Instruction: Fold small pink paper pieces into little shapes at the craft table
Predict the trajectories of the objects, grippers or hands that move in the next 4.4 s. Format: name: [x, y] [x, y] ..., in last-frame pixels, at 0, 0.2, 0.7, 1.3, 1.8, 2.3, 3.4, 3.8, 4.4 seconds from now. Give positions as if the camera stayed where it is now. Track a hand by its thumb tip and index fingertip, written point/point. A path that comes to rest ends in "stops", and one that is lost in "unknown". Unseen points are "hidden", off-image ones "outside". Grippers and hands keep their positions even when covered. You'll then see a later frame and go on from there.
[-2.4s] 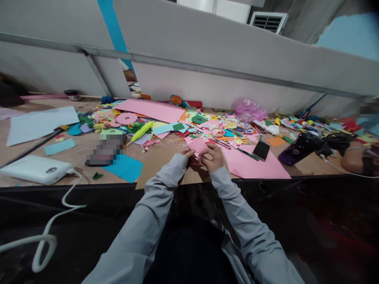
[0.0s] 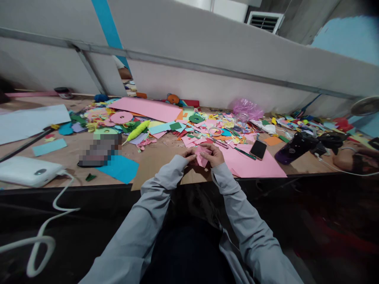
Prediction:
right hand: [201, 153]/[201, 145] [201, 154]/[201, 146] [201, 154]/[200, 149] [204, 155]/[201, 154] [203, 152]/[202, 146] [199, 153]/[202, 148] stops

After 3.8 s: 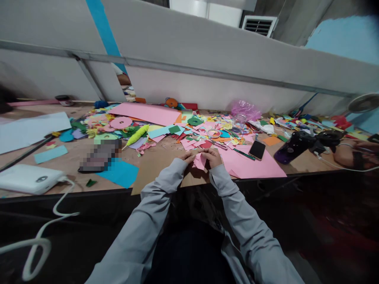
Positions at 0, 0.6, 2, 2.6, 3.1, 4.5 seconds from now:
small pink folded paper: [200, 162] [200, 163] [197, 155] [198, 154] [199, 155] [196, 154]
left hand: [197, 155]/[194, 160] [199, 157]/[195, 160] [197, 154]/[192, 157] [196, 155]/[192, 157] [198, 155]/[195, 159] [191, 148]/[191, 155]
right hand: [202, 153]/[201, 153] [199, 153]/[200, 152] [199, 155]/[202, 156] [198, 156]/[203, 145] [199, 156]/[202, 147] [195, 155]/[198, 158]

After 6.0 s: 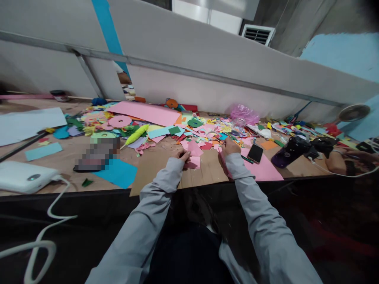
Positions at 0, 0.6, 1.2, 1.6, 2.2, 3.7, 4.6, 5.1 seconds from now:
small pink folded paper: [193, 154] [191, 154] [192, 155] [192, 155] [193, 155] [195, 159] [195, 160] [195, 164]
small scissors: [221, 143] [205, 153] [199, 154] [199, 153] [199, 153] [199, 152] stops
right hand: [224, 144]/[224, 142] [207, 151]/[202, 157] [200, 152]/[197, 159] [200, 153]/[197, 160] [200, 153]/[198, 159] [199, 152]/[200, 156] [202, 149]/[200, 155] [197, 153]/[196, 156]

